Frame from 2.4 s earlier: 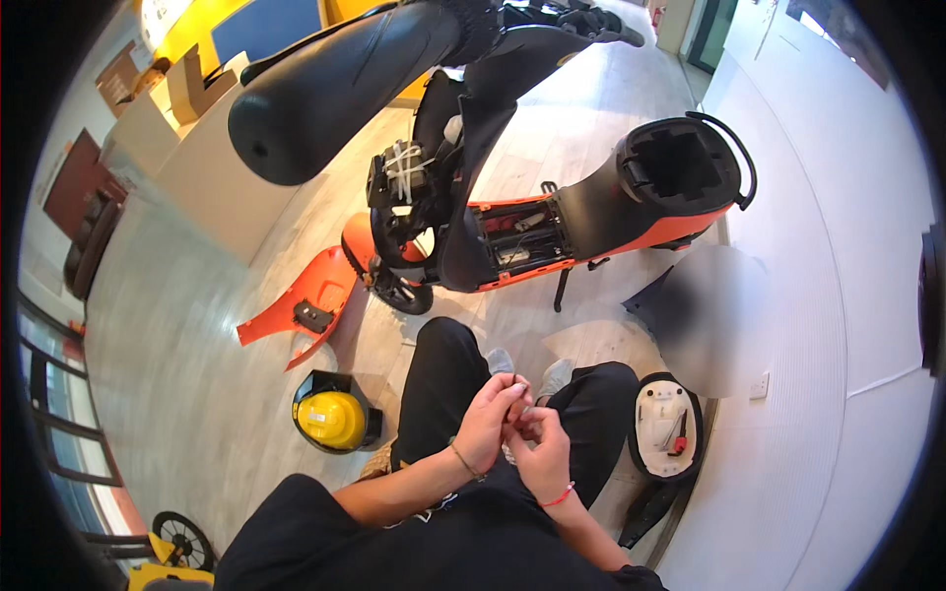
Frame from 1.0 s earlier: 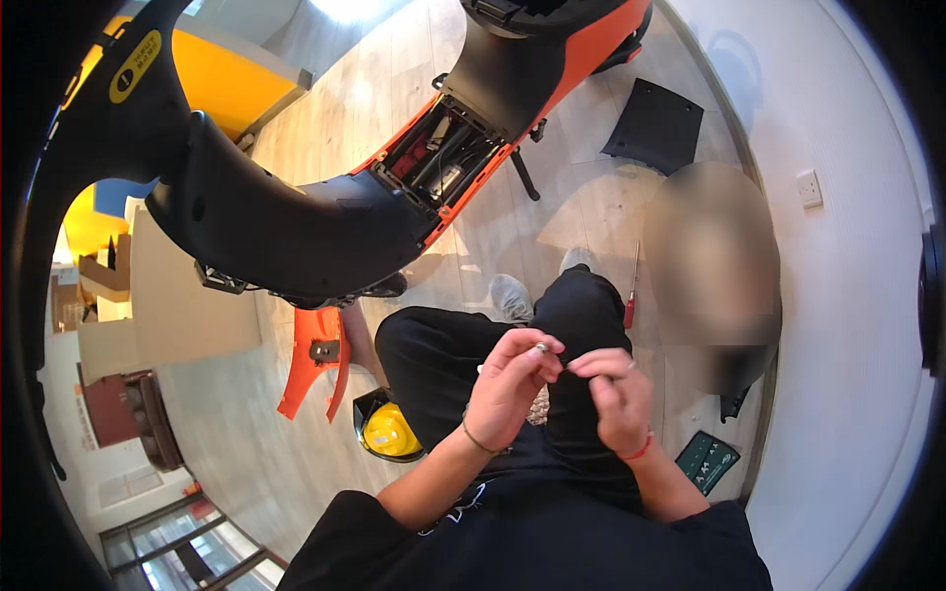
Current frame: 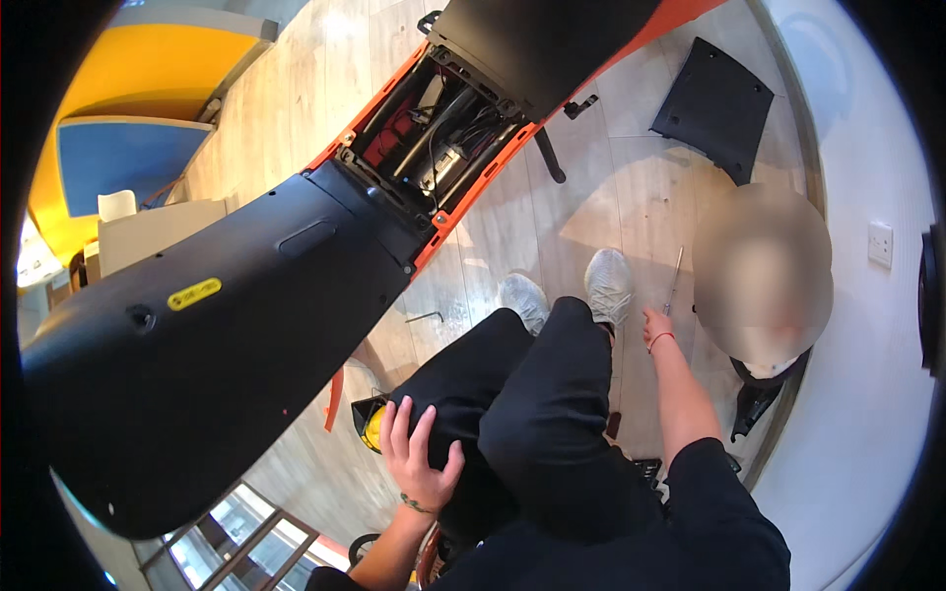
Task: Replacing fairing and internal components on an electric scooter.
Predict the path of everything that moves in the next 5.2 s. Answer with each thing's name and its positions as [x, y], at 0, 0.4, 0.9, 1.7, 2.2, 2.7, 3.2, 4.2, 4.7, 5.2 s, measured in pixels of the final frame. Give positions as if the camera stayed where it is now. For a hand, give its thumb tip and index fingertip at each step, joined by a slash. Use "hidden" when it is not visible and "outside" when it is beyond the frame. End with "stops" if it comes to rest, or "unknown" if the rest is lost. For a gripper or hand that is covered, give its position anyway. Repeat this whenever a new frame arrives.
left hand: [449, 444]/[431, 411] [448, 440]/[433, 411] [455, 438]/[442, 412] [459, 463]/[403, 445] [464, 500]/[447, 488] [444, 535]/[433, 516] [466, 539]/[450, 530] [510, 511]/[502, 497] [476, 479]/[479, 464] [476, 379]/[474, 361]
right hand: [643, 303]/[645, 314] [661, 296]/[661, 306] [640, 319]/[640, 321] [660, 387]/[656, 379] [667, 375]/[664, 366] [664, 355]/[668, 348] [671, 330]/[672, 322] [543, 346]/[544, 300] [408, 438]/[390, 416] [323, 377]/[330, 366]

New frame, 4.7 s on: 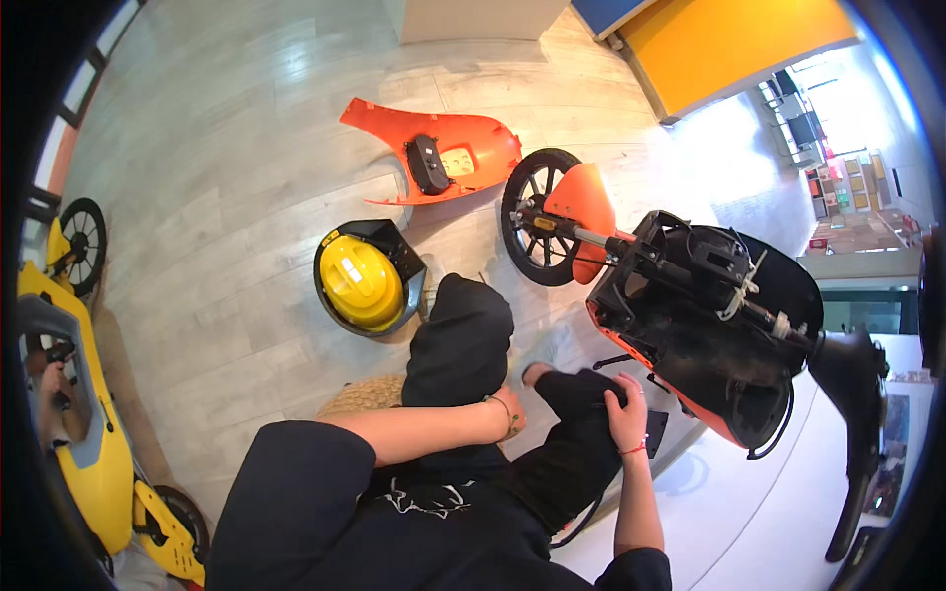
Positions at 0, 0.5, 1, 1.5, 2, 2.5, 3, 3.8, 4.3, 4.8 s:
orange front fairing with headlight: [438, 158] [438, 158] [436, 159] [433, 147] [511, 110] [570, 167] [561, 223] [525, 264] [407, 193] [346, 231]
left hand: [508, 430]/[509, 423] [534, 381]/[533, 370] [534, 398]/[537, 374] [533, 385]/[537, 368] [522, 417]/[529, 408] [448, 260]/[468, 258] [359, 265]/[425, 255] [389, 323]/[443, 304] [390, 293]/[430, 277] [374, 319]/[413, 282]
right hand: [609, 394]/[617, 379] [501, 233]/[495, 232] [452, 202]/[448, 208] [467, 198]/[460, 195] [577, 197]/[567, 174] [618, 285]/[614, 260] [618, 321]/[612, 296] [633, 315]/[631, 302] [593, 218]/[575, 183] [567, 358]/[572, 307]

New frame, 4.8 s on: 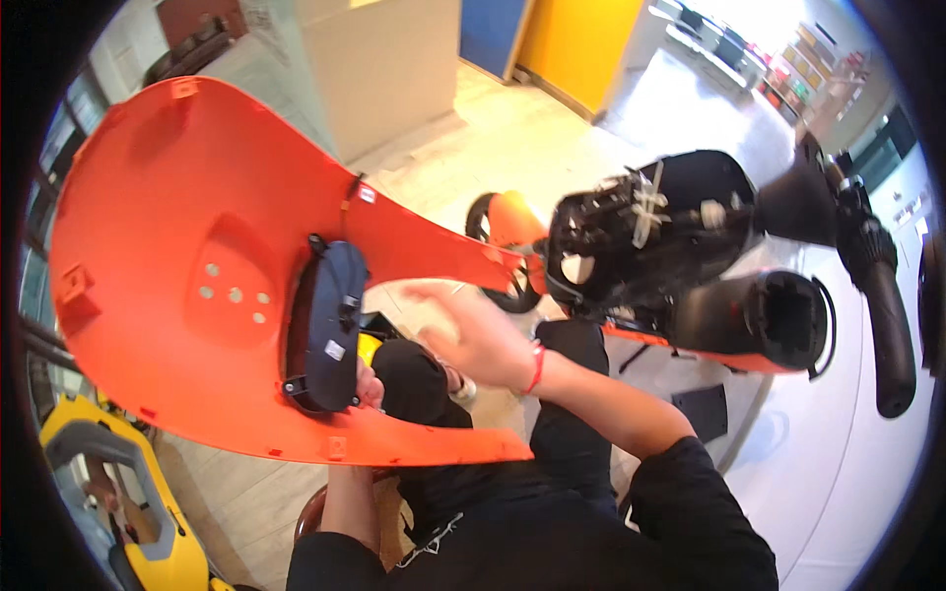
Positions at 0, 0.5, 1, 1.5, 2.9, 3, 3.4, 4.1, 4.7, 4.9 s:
orange front fairing with headlight: [281, 303] [279, 327] [301, 324] [301, 321] [377, 273] [376, 278] [439, 306] stops
left hand: [324, 362]/[348, 330] [344, 363]/[360, 325] [363, 376]/[378, 371] [365, 364]/[377, 364] [394, 363]/[397, 349] [394, 363]/[398, 348] [406, 353]/[408, 338] [439, 345]/[430, 328] [567, 362]/[569, 354] [608, 387]/[608, 382]
right hand: [429, 334]/[411, 293] [383, 497]/[369, 421] [383, 472]/[391, 438] [388, 437]/[373, 405] [362, 289]/[364, 290] [357, 295]/[359, 296] [431, 319]/[424, 304] [648, 481]/[652, 474] [559, 519]/[555, 516] [552, 512]/[550, 511]

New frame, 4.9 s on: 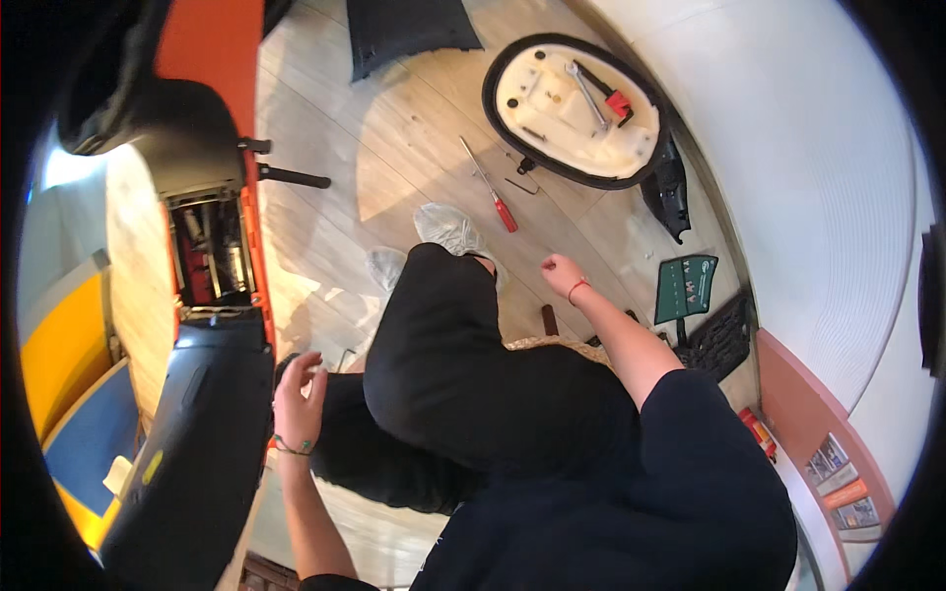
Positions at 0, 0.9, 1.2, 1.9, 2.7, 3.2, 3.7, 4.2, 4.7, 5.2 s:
left hand: [321, 375]/[316, 361] [479, 180]/[474, 172] [425, 185]/[425, 185] [369, 260]/[373, 260] [343, 383]/[346, 381] [390, 304]/[387, 306] [358, 365]/[362, 367] [267, 357]/[268, 347] [312, 328]/[322, 322] [402, 328]/[409, 310]
right hand: [544, 268]/[544, 264] [496, 220]/[505, 218] [498, 219]/[507, 211] [527, 206]/[532, 196] [529, 260]/[526, 255] [543, 259]/[540, 254] [545, 312]/[545, 305] [602, 334]/[603, 325] [608, 402]/[609, 382] [597, 434]/[612, 406]

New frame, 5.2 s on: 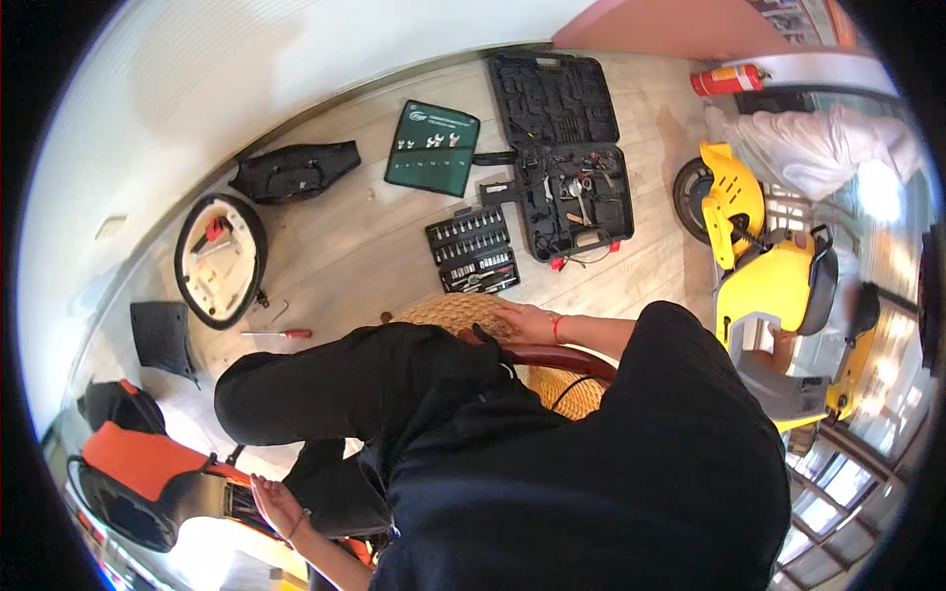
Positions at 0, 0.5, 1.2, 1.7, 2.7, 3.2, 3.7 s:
left hand: [251, 484]/[251, 472] [257, 480]/[249, 464] [274, 483]/[271, 472] [265, 459]/[266, 448] [306, 462]/[301, 453] [340, 464]/[336, 456] [350, 466]/[346, 456]
right hand: [506, 344]/[489, 310] [510, 344]/[491, 308] [508, 342]/[488, 307] [508, 340]/[487, 310] [519, 342]/[493, 307] [542, 307]/[527, 284] [529, 274]/[530, 283]

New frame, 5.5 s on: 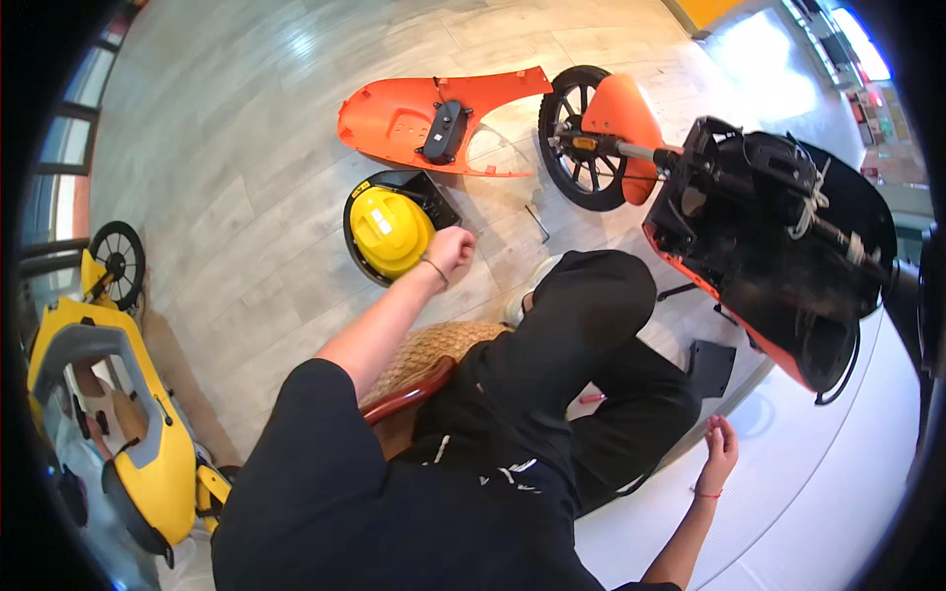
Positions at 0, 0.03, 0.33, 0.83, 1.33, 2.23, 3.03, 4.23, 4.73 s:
black-handled driver tool: hidden hidden hidden hidden hidden [675, 512] [639, 533] hidden hidden
small silver screws: hidden hidden hidden hidden hidden [651, 431] [683, 477] [621, 366] [623, 370]
left hand: [473, 241]/[479, 246] [462, 234]/[466, 239] [424, 220]/[424, 227] [413, 205]/[412, 218] [418, 202]/[424, 208] [663, 416]/[666, 431] [680, 475]/[685, 470] [618, 370]/[620, 368] [617, 369]/[619, 368]
right hand: [718, 431]/[717, 420] [719, 425]/[717, 415] [691, 395]/[699, 381] [702, 387]/[709, 374] [713, 398]/[719, 387] [681, 508]/[671, 500] [641, 524]/[638, 519] [645, 537]/[640, 535] [649, 534]/[645, 532]

